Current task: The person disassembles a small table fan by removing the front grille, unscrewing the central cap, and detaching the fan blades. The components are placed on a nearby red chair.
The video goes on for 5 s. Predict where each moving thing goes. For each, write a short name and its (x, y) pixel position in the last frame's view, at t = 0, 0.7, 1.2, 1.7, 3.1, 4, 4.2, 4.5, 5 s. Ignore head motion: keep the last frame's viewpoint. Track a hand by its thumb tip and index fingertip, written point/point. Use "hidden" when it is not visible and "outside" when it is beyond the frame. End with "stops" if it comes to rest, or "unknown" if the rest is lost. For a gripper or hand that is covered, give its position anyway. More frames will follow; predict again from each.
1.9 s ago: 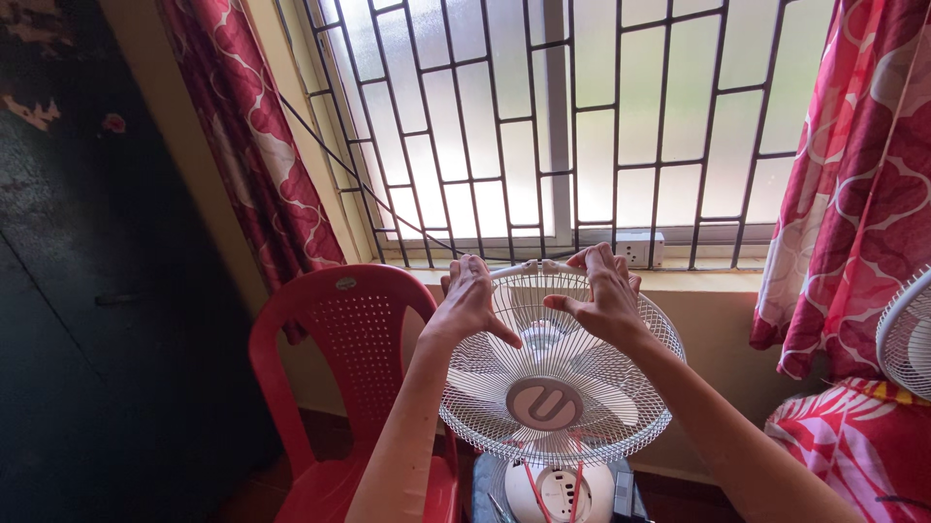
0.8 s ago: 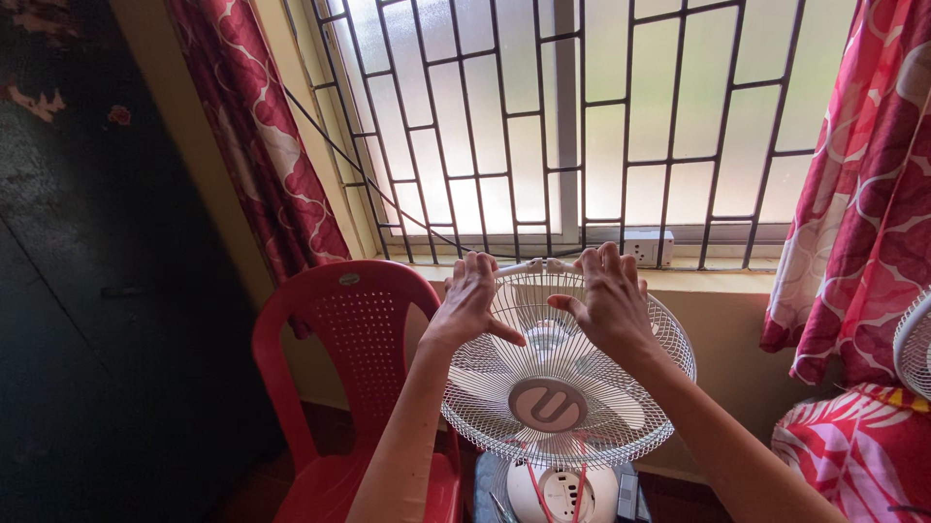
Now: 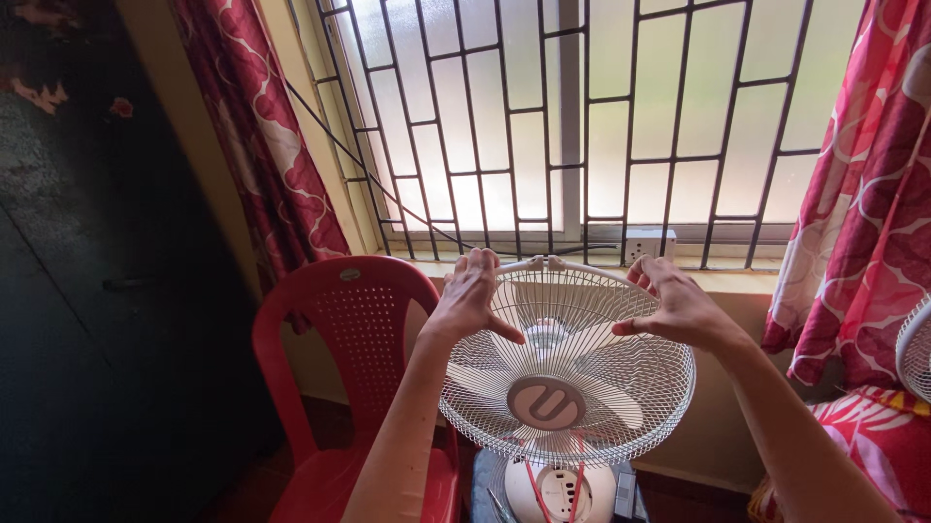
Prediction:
right hand: (610, 338)/(630, 287) (612, 344)/(641, 298) (613, 339)/(643, 294) (624, 354)/(665, 310) (667, 396)/(687, 369) (624, 354)/(648, 297) (551, 308)/(563, 267) (539, 304)/(559, 264) (542, 307)/(560, 271)

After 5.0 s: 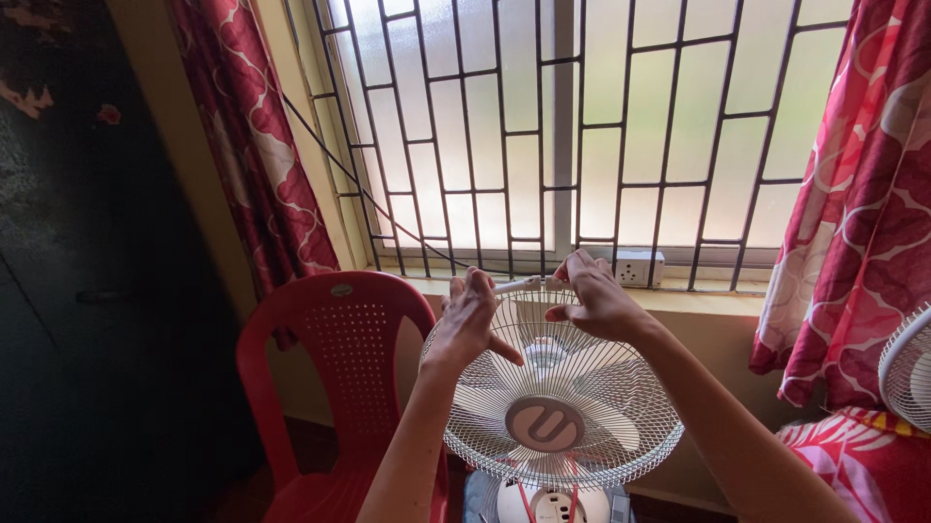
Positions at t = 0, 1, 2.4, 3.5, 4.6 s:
left hand: (522, 362)/(487, 289) (523, 357)/(489, 288) (523, 356)/(491, 283) (478, 358)/(426, 332) (407, 366)/(422, 364)
right hand: (542, 322)/(559, 286) (550, 337)/(564, 277) (644, 458)/(672, 418) (632, 383)/(669, 325) (511, 281)/(534, 278)

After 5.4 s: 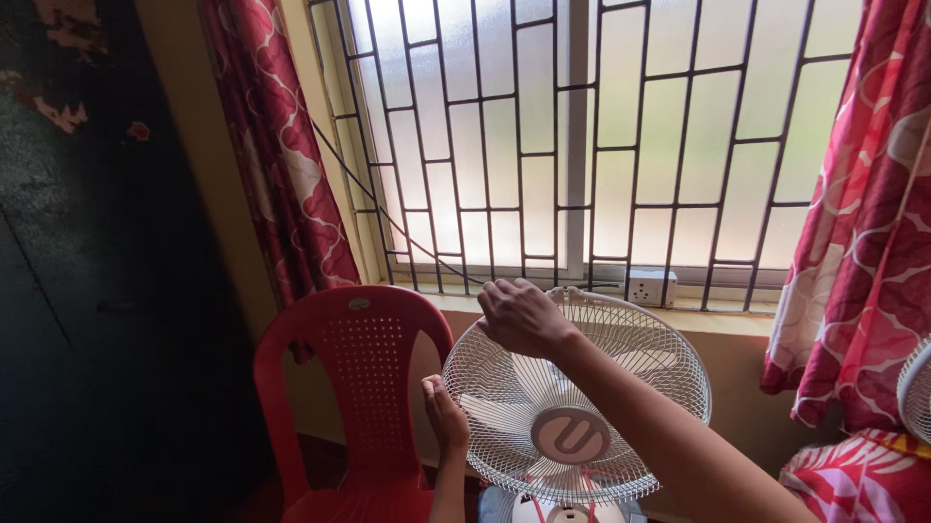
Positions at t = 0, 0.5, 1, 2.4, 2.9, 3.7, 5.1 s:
white wire front fan grille: (573, 402) (572, 400) (571, 400) (577, 438) (588, 457) (587, 433) (595, 328)
left hand: (432, 380)/(446, 382) (437, 380)/(439, 374) (430, 380)/(441, 377) (452, 398)/(452, 402) (463, 413)/(461, 411) (424, 426)/(452, 429) (420, 387)/(445, 381)
right hand: (476, 327)/(492, 305) (487, 313)/(497, 307) (542, 293)/(569, 297) (583, 332)/(613, 335) (571, 355)/(599, 370) (645, 291)/(666, 320) (725, 471)/(713, 429)

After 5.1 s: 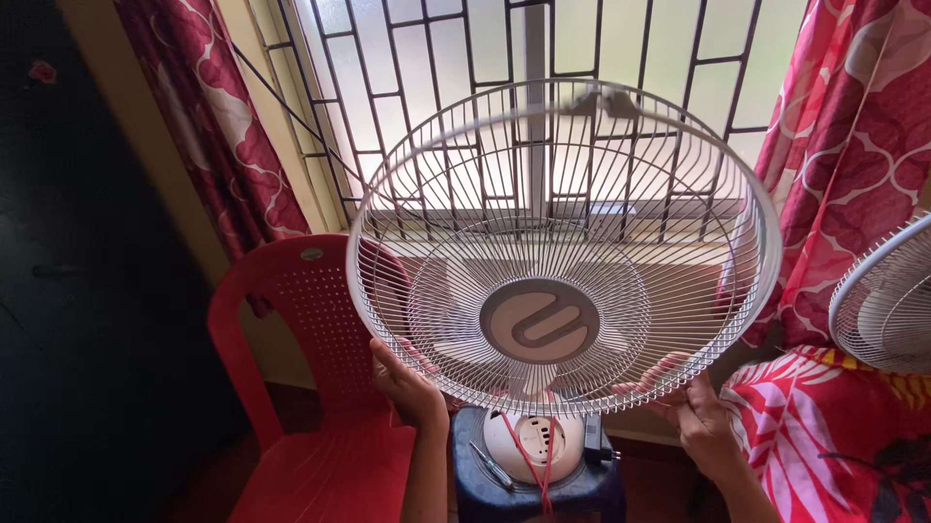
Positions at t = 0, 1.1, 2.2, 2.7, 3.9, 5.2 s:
white wire front fan grille: (553, 276) (464, 378) (360, 519) (354, 513) (340, 472) (340, 472)
left hand: (377, 346)/(405, 337) (374, 399)/(399, 406) outside outside (465, 512)/(472, 479) (500, 489)/(504, 481)
right hand: (675, 403)/(665, 366) (618, 429)/(606, 377) (474, 496)/(471, 490) (450, 495)/(448, 492) (601, 470)/(621, 467) (551, 485)/(558, 482)

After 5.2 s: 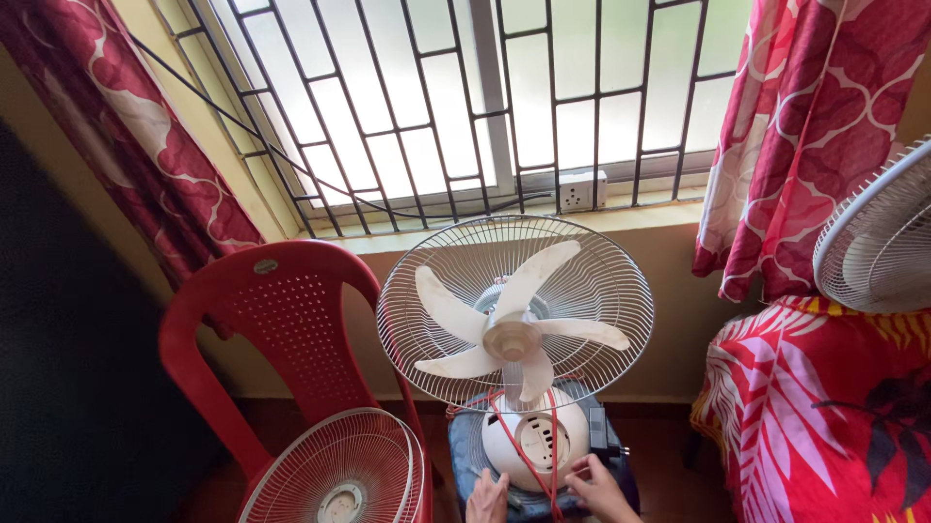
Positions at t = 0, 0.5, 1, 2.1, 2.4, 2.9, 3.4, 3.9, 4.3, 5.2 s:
small tester screwdriver: hidden (500, 488) (491, 489) (479, 463) stops
left hand: (506, 478)/(510, 469) (522, 474)/(514, 468) (499, 490)/(496, 461) (494, 486)/(462, 474) (489, 481)/(472, 469) (461, 443)/(443, 438) (485, 498)/(493, 487) (435, 402)/(417, 395) (390, 365)/(381, 350) (506, 359)/(487, 348)
right hand: (557, 468)/(564, 463) (514, 494)/(515, 484) (565, 487)/(579, 469) (606, 502)/(598, 479) (603, 505)/(592, 484) (607, 512)/(590, 477) (600, 483)/(582, 449) (604, 446)/(589, 428) (520, 387)/(526, 359) (517, 362)/(509, 350)

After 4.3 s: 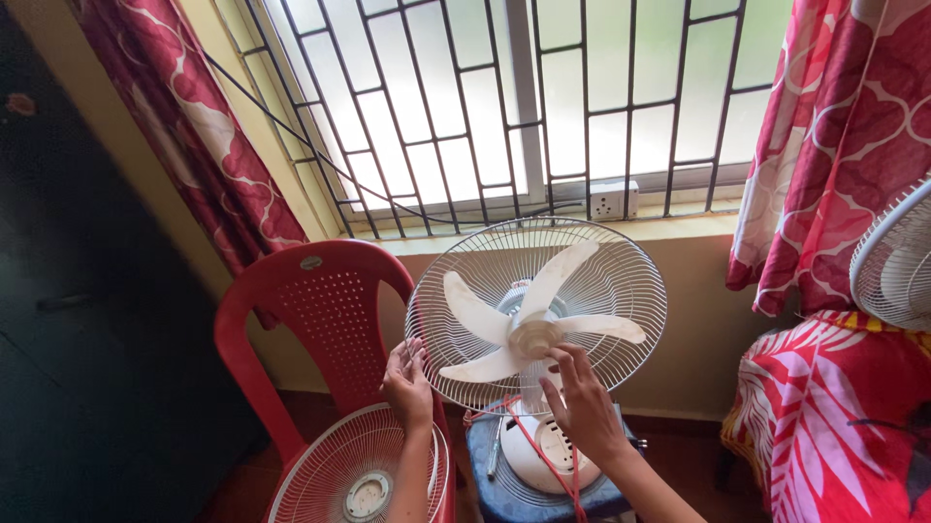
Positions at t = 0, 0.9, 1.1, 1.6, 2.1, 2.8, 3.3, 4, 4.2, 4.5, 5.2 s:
round beige fan blade cap: (535, 341) (542, 331) (543, 333) (546, 333) (543, 329) (548, 339) (555, 336) stops
left hand: (416, 353)/(409, 338) (529, 352)/(510, 341) (529, 355)/(513, 348) (525, 355)/(518, 348) (528, 353)/(513, 340) (509, 362)/(492, 345) (431, 344)/(422, 326) (428, 357)/(424, 327) (430, 356)/(424, 326) (445, 343)/(417, 335) (489, 331)/(473, 332)
right hand: (543, 379)/(549, 352) (540, 355)/(533, 343) (542, 352)/(538, 346) (547, 352)/(546, 344) (537, 339)/(555, 333) (542, 365)/(560, 347) (551, 361)/(557, 351) (546, 354)/(565, 343) (548, 355)/(562, 350) (558, 362)/(553, 345) (550, 359)/(563, 342)

